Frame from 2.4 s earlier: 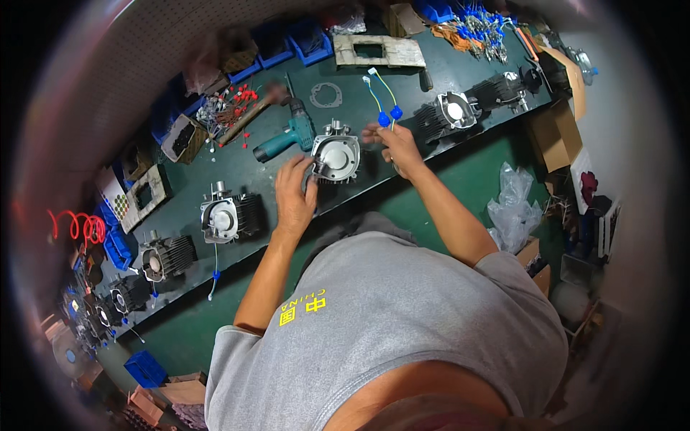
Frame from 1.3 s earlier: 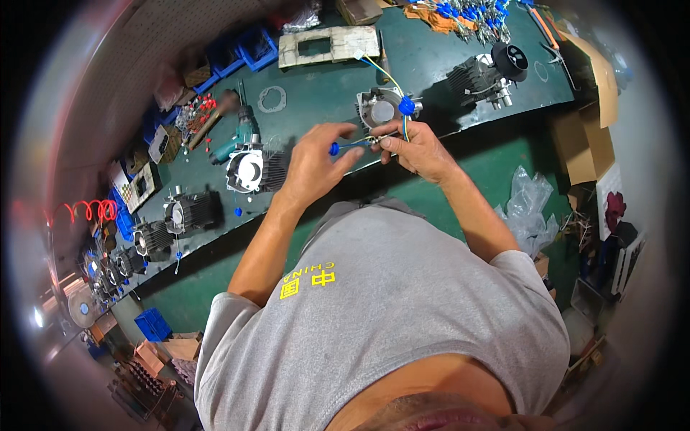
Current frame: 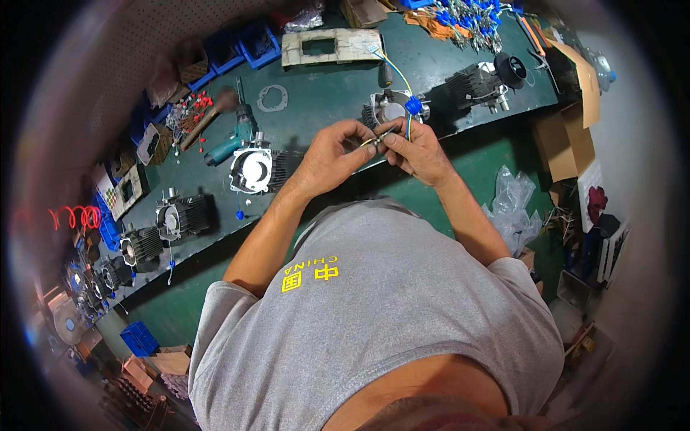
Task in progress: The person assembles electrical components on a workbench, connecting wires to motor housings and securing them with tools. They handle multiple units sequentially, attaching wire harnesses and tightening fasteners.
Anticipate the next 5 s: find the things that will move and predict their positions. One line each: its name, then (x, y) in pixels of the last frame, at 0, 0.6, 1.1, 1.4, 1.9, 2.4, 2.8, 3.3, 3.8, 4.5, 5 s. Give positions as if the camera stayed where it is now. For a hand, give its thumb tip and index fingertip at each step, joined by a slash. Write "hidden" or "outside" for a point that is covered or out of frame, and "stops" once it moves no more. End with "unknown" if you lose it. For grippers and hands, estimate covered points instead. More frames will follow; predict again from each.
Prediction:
sensor wire with blue grommet: (364, 143) (369, 139) (350, 140) (348, 140) (335, 137) (338, 133) (346, 141) (356, 147) (355, 158) (358, 167) (361, 142)
sensor wire with blue grommet: (413, 106) (412, 107) (402, 106) (399, 107) (460, 109) (425, 89) (414, 85) stops
left hand: (374, 150)/(371, 145) (367, 145)/(367, 138) (360, 143)/(359, 136) (357, 143)/(356, 139) (344, 134)/(344, 133) (347, 134)/(347, 130) (356, 141)/(355, 141) (369, 140)/(368, 143) (368, 137)/(366, 141) (373, 135)/(370, 139) (367, 135)/(364, 138)
right hand: (387, 136)/(378, 132) (382, 131)/(376, 131) (372, 126)/(371, 131) (368, 126)/(367, 132) (440, 109)/(438, 99) (417, 99)/(413, 82) (409, 92)/(399, 80) stops

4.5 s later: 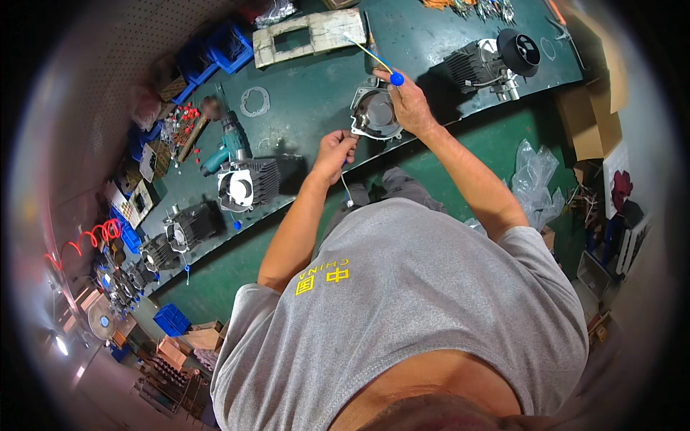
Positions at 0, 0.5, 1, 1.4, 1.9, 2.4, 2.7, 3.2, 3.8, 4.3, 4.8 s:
sensor wire with blue grommet: (343, 172) (345, 145) (347, 161) (349, 159) (345, 158) (348, 142) (342, 158) (348, 146) (370, 157) (366, 156) (350, 145)
left hand: (358, 135)/(354, 141) (351, 136)/(348, 139) (354, 139)/(353, 141) (353, 136)/(352, 140) (357, 137)/(357, 142) (356, 135)/(347, 140) (352, 136)/(354, 139) (359, 146)/(348, 139) (367, 171)/(370, 175) (364, 173)/(366, 177) (348, 162)/(349, 165)

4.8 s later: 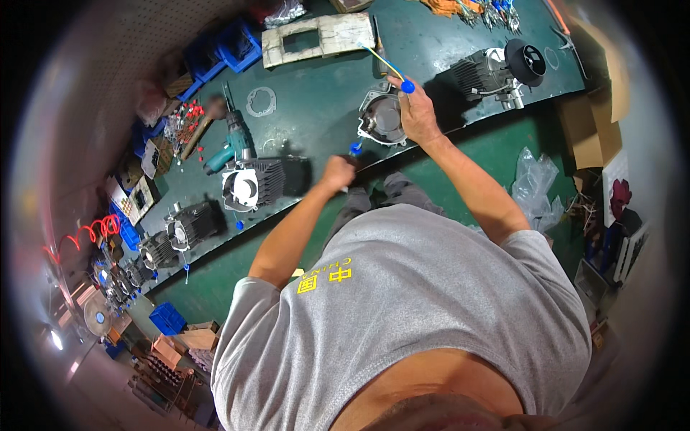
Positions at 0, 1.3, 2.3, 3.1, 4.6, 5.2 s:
sensor wire with blue grommet: (408, 87) (390, 84) (442, 93) (467, 100) (484, 95) (479, 95)
finned housing with black fan: (500, 72) (500, 72) (497, 66) (494, 66) (513, 62) (513, 62)
left hand: (354, 165)/(355, 169) (442, 129)/(454, 104) (443, 67)/(445, 66) (458, 64)/(466, 71) (490, 96)/(484, 98) (483, 98)/(479, 98)
right hand: (402, 91)/(391, 79) (415, 128)/(409, 123) (499, 86)/(505, 71) (517, 62)/(515, 46) (493, 82)/(484, 87) (495, 83)/(486, 85)

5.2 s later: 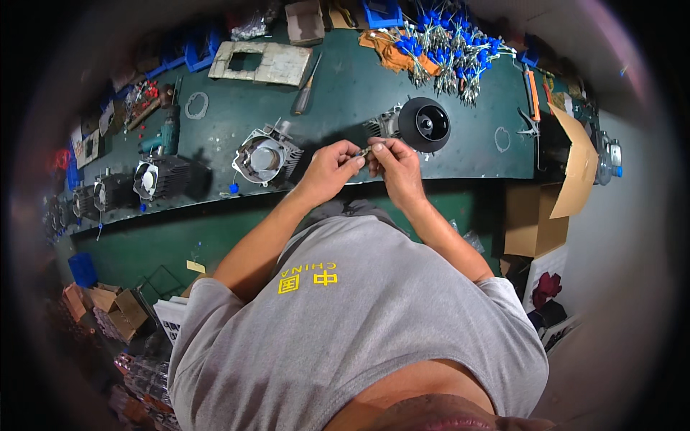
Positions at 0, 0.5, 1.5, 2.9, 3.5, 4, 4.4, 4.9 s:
sensor wire with blue grommet: (358, 155) (339, 145) (359, 160) (400, 110) (381, 132) (383, 135) (374, 149) (408, 107)
finned housing with black fan: (411, 127) (410, 128) (415, 126) (432, 98) (426, 100) (426, 99) (427, 99) (438, 105)
left hand: (362, 159)/(360, 158) (352, 141)/(352, 144) (365, 159)/(365, 163) (400, 111)/(397, 114) (398, 110)/(398, 117) (398, 110)/(400, 118) (399, 112)/(398, 119) (407, 108)/(403, 110)
right hand: (377, 146)/(372, 147) (412, 141)/(434, 142) (407, 137)/(417, 116) (428, 84)/(433, 78) (419, 88)/(425, 78) (419, 88)/(424, 79) (420, 88)/(426, 80) (442, 89)/(448, 82)

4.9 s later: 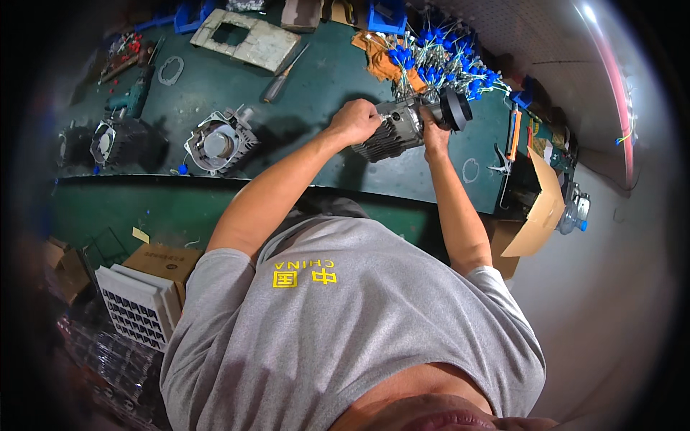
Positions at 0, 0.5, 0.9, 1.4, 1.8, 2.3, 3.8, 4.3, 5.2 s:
sensor wire with blue grommet: (379, 119) (386, 121) (386, 122) (361, 141) (378, 126) (353, 144) (337, 154) (340, 151) (347, 130)
finned housing with black fan: (412, 123) (414, 127) (414, 128) (412, 125) (412, 123) (407, 121) (393, 121) stops
left hand: (378, 119)/(373, 121) (387, 122)/(382, 124) (390, 123)/(382, 128) (384, 123)/(386, 132) (381, 128)/(374, 129) (377, 121)/(376, 131) (358, 130)/(358, 138) (360, 127)/(360, 132) (360, 130)/(354, 128)
right hand: (421, 108)/(430, 103) (424, 111)/(429, 107) (423, 112)/(428, 108) (417, 113)/(426, 106) (411, 111)/(422, 103) (404, 109)/(416, 100) (386, 111)/(398, 100) stops

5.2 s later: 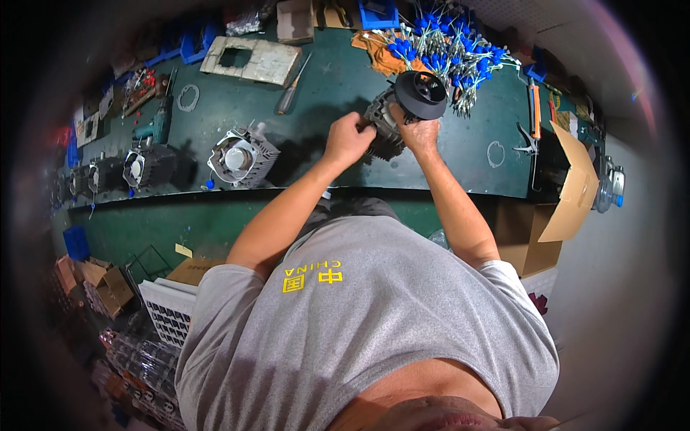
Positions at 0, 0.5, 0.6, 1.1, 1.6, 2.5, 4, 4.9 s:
sensor wire with blue grommet: (359, 128) (322, 149) (320, 162) (362, 129) (358, 138) (351, 153) (338, 165) (340, 163)
finned housing with black fan: (402, 114) (403, 113) (402, 114) (402, 115) (402, 115) (402, 115) (384, 138) (390, 136)
left hand: (371, 127)/(365, 125) (371, 128)/(364, 125) (369, 128)/(364, 127) (370, 128)/(365, 126) (371, 131)/(365, 128) (371, 127)/(369, 133) (306, 191)/(304, 179) (253, 275)/(254, 277)
right hand: (391, 108)/(404, 93) (391, 108)/(402, 93) (391, 108)/(402, 93) (391, 109)/(401, 95) (391, 109)/(401, 94) (391, 109)/(401, 95) (386, 130)/(394, 115) (370, 184)/(378, 177)

